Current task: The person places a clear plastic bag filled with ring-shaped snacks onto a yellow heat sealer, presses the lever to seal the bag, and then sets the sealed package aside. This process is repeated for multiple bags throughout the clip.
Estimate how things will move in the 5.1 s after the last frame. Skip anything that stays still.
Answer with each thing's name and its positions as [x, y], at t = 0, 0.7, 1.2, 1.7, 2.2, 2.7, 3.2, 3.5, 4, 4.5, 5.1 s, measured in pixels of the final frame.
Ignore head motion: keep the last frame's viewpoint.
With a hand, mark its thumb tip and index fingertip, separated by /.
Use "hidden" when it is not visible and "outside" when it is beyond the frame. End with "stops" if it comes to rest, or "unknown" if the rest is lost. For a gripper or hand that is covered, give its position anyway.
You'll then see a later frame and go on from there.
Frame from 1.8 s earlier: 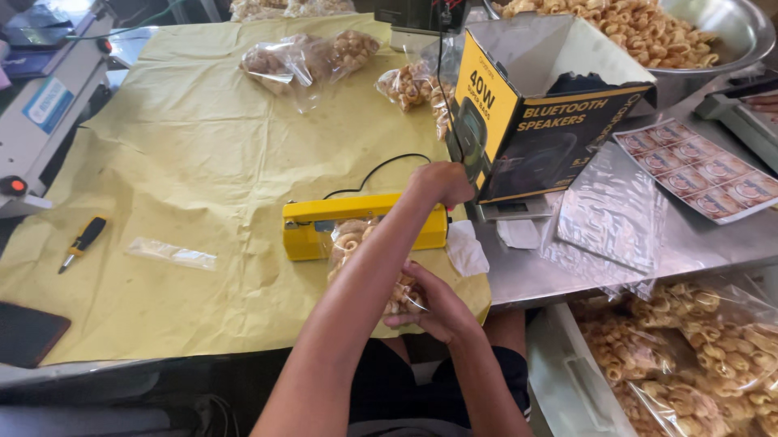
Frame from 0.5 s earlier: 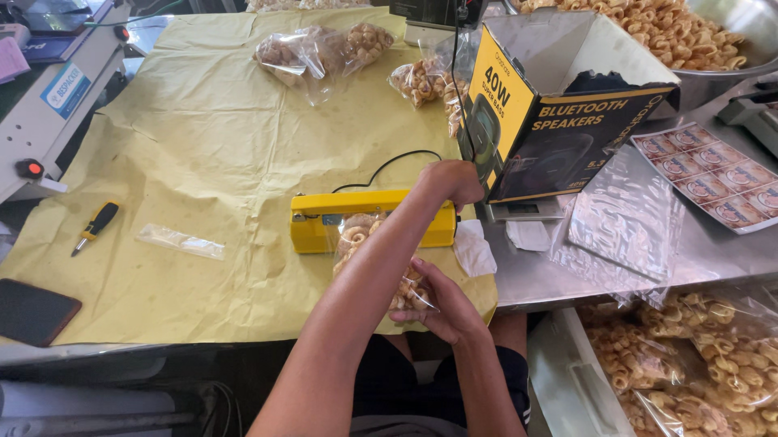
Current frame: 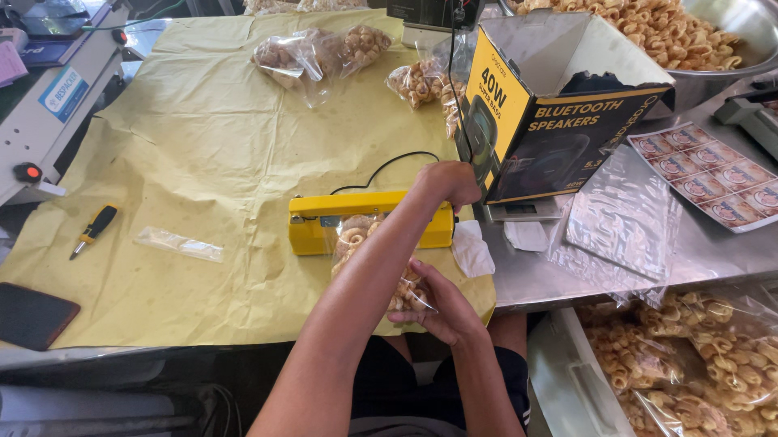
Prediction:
yellow heat sealer lever: [371, 203] [370, 202] [257, 131] [217, 147] stops
left hand: [460, 202]/[459, 207] [462, 197]/[459, 195] [213, 51]/[232, 39] [255, 127]/[266, 108] [332, 194]/[341, 181] [360, 191]/[371, 185] [410, 195]/[418, 191] [422, 198]/[428, 196] [417, 195]/[426, 195] [328, 188]/[332, 198] [330, 197]/[332, 200]

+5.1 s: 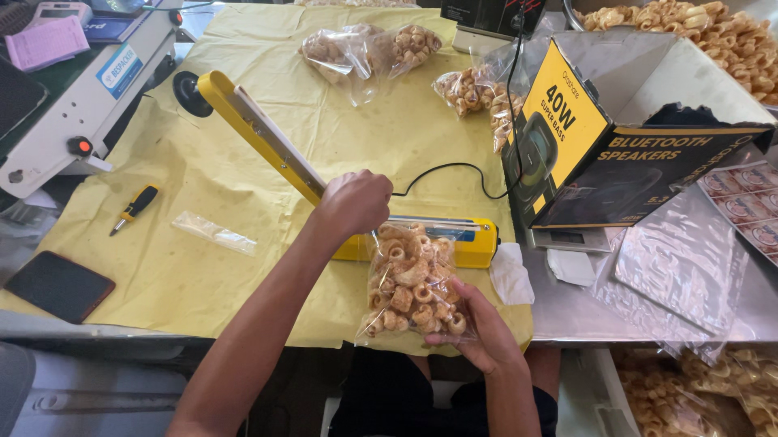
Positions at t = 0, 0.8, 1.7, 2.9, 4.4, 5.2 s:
clear bag of ring-shaped snacks: [413, 283] [413, 283] [413, 283] [415, 286] [429, 264] [425, 264]
left hand: [375, 205]/[377, 208] [416, 214]/[420, 221] [402, 222]/[403, 224] [393, 221]/[388, 214] [425, 292]/[409, 258] [412, 292]/[404, 262]
right hand: [460, 281]/[433, 281] [459, 280]/[434, 280] [459, 280]/[433, 280] [457, 282]/[429, 282] [444, 287]/[447, 256] [459, 268]/[446, 256]

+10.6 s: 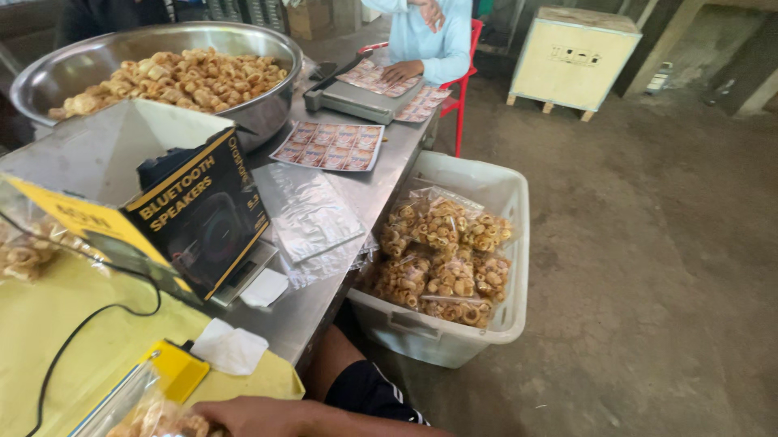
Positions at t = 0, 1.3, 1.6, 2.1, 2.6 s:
clear bag of ring-shaped snacks: [152, 415] outside [205, 424] [231, 430] [241, 427]
left hand: [232, 420]/[209, 396] outside outside/[149, 423] [138, 432]/[144, 417] outside/[143, 429]
right hand: outside/[193, 426] outside/[215, 396] [223, 424]/[207, 367] [244, 396]/[230, 361] [257, 389]/[245, 362]

